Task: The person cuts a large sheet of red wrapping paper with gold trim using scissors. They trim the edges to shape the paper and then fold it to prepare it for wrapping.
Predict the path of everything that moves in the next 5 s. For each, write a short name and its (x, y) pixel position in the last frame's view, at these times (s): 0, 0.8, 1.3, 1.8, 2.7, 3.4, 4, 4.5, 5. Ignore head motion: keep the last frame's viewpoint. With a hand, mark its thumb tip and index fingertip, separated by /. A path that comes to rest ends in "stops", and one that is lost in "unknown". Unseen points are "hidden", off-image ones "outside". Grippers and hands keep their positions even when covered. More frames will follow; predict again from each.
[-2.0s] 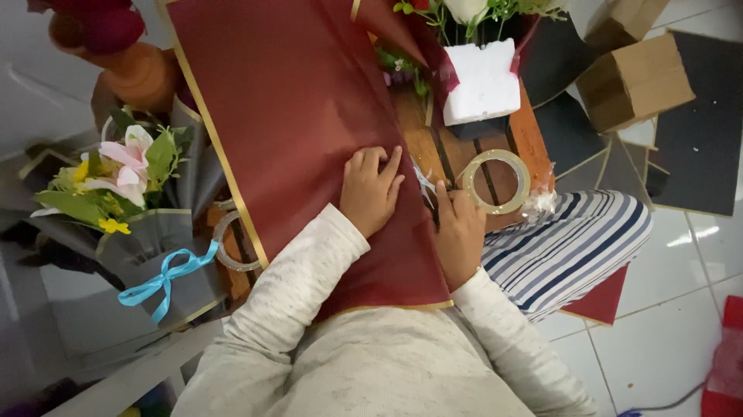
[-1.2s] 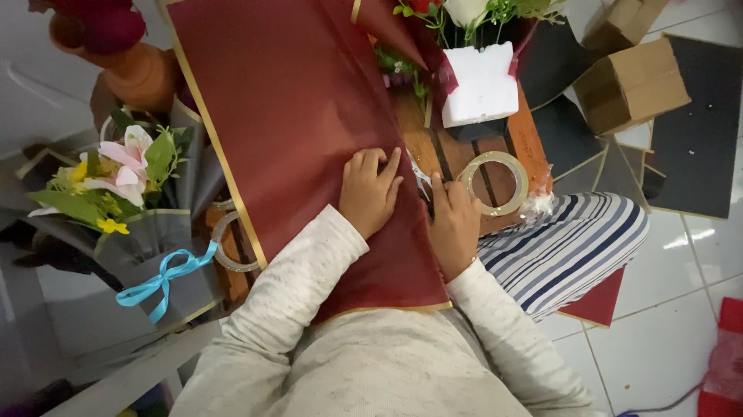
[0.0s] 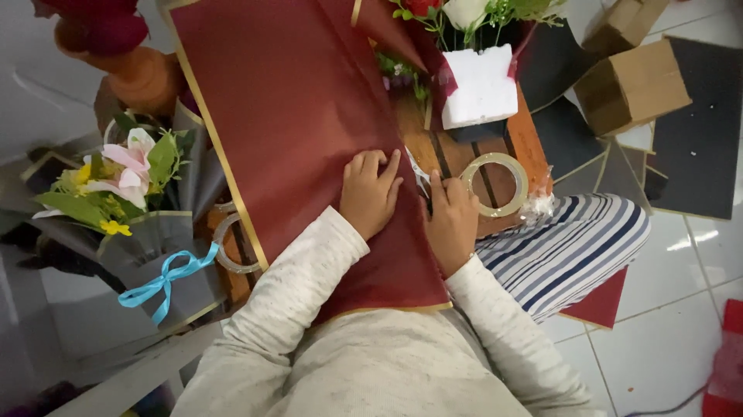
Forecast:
red wrapping paper with gold trim: (316, 153) (317, 152) (317, 152) (317, 153) (318, 152) (320, 149) (315, 160) (319, 193) (318, 192)
black-handled scissors: (425, 181) (424, 179) (424, 178) (423, 177) (422, 172) (469, 169) stops
left hand: (403, 178)/(400, 154) (403, 178)/(398, 148) (402, 179)/(397, 149) (402, 179)/(397, 149) (402, 180)/(397, 151) (403, 178)/(398, 150) (401, 180)/(396, 151) (390, 203)/(384, 164) (395, 194)/(386, 167)
right hand: (419, 196)/(431, 169) (416, 195)/(431, 170) (418, 197)/(433, 170) (418, 192)/(430, 167) (419, 190)/(431, 163) (458, 199)/(466, 195) (414, 261)/(386, 257) (420, 316)/(394, 298) (448, 337)/(404, 315)

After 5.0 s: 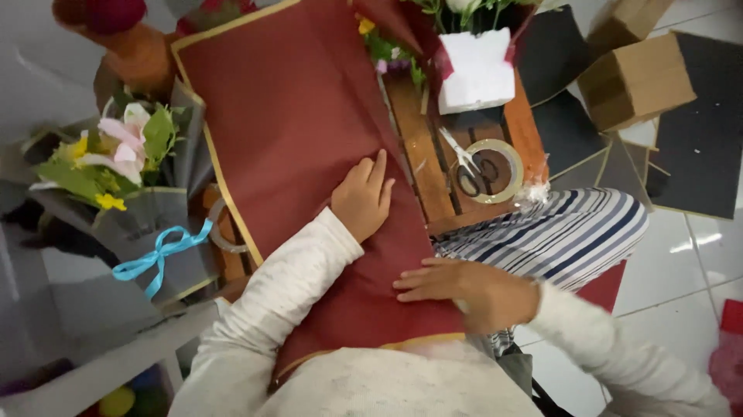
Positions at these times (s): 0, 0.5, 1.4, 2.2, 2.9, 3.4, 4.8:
black-handled scissors: (466, 159) (466, 159) (464, 160) (465, 162) (436, 200) (429, 192) (427, 187)
left hand: (393, 180)/(385, 153) (394, 182)/(391, 161) (416, 196)/(387, 182) (409, 209)/(404, 197) (404, 207)/(400, 209) (406, 206)/(404, 207) (400, 181)/(386, 149)
right hand: (443, 320)/(399, 297) (415, 214)/(425, 211) (481, 180)/(484, 165) (475, 186)/(483, 173) (438, 232)/(452, 190) (431, 218)/(447, 185) (424, 212)/(441, 180)

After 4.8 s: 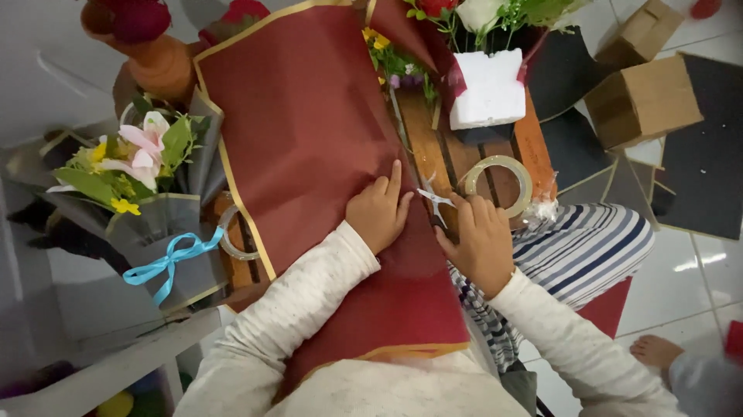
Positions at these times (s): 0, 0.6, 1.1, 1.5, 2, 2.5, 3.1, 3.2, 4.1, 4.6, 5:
black-handled scissors: (437, 200) (430, 199) (427, 199) (430, 203) (432, 196) (426, 191) (424, 187) (425, 187) (421, 176) (420, 175) (417, 169)
right hand: (434, 226)/(452, 195) (430, 224)/(444, 194) (427, 222)/(441, 195) (432, 225)/(444, 197) (433, 218)/(447, 192) (427, 213)/(440, 186) (423, 210)/(441, 191) (424, 210)/(441, 190) (423, 199)/(442, 187) (423, 198)/(442, 191) (419, 194)/(436, 185)

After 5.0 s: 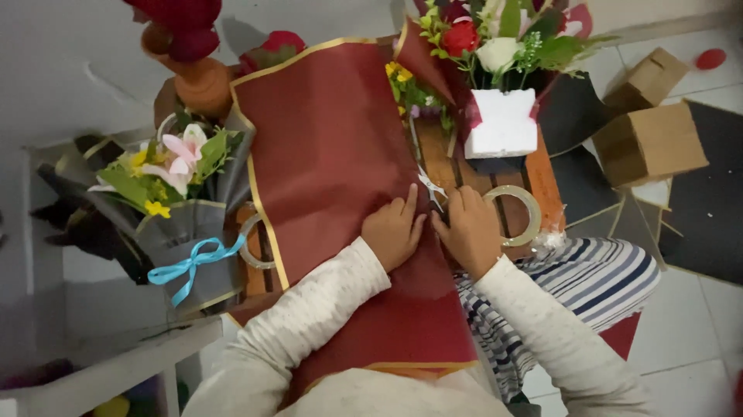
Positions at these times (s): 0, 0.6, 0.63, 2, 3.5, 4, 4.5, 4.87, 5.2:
left hand: (423, 216)/(415, 185) (423, 215)/(416, 185) (423, 216)/(416, 185) (413, 204)/(407, 157) stops
right hand: (433, 212)/(449, 204) (432, 207)/(448, 194) (432, 208)/(448, 194) (431, 202)/(446, 184) (426, 199)/(439, 175) (427, 197)/(438, 173) (433, 202)/(443, 179) (427, 197)/(439, 174) (427, 195)/(438, 172)

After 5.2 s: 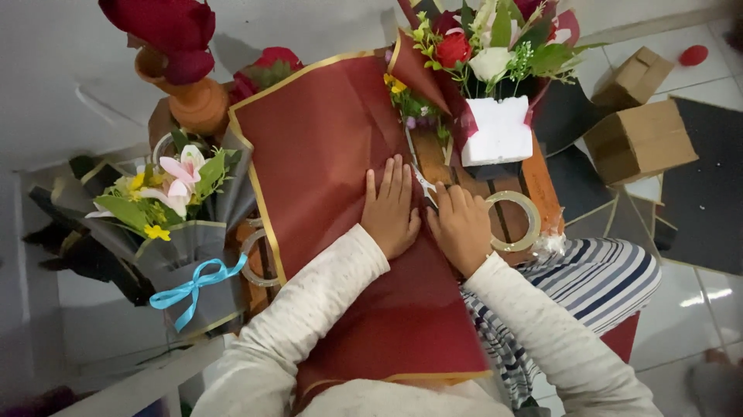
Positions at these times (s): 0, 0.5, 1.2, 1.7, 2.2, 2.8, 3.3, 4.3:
black-handled scissors: (426, 188) (426, 185) (436, 192) (435, 197) (459, 215) (454, 219) (438, 194) (431, 180)
left hand: (414, 213)/(408, 167) (416, 214)/(409, 168) (417, 213)/(409, 166) (417, 211)/(410, 164) (414, 210)/(427, 184) (409, 207)/(416, 202) (409, 205)/(415, 202) (411, 214)/(412, 167)
right hand: (428, 204)/(439, 181) (429, 203)/(439, 179) (438, 213)/(451, 192) (441, 213)/(447, 201) (468, 216)/(459, 216) (463, 228)/(457, 219) (442, 220)/(452, 184) (431, 204)/(446, 170)

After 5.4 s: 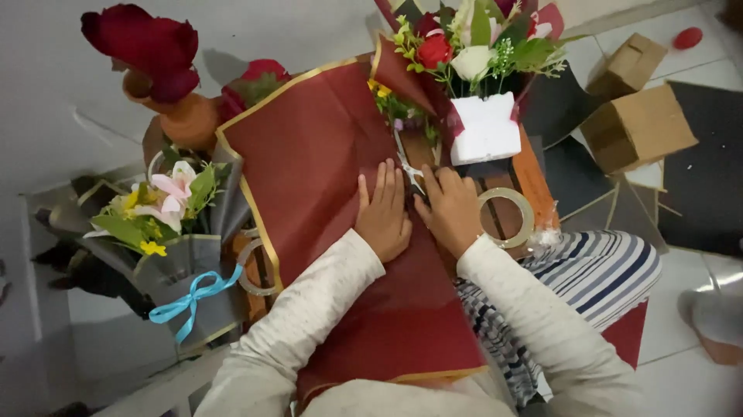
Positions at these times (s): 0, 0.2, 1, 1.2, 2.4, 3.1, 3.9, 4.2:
black-handled scissors: (412, 174) (413, 175) (413, 175) (411, 171) (408, 166) (403, 155) (398, 133) (395, 121)
left hand: (403, 217)/(399, 171) (402, 219)/(397, 173) (396, 192)/(390, 146) stops
right hand: (416, 193)/(422, 163) (416, 194)/(422, 165) (409, 196)/(424, 166) (408, 193)/(421, 164) (411, 184)/(418, 160) (405, 174)/(412, 147) (399, 152)/(405, 127) (397, 141)/(404, 112)

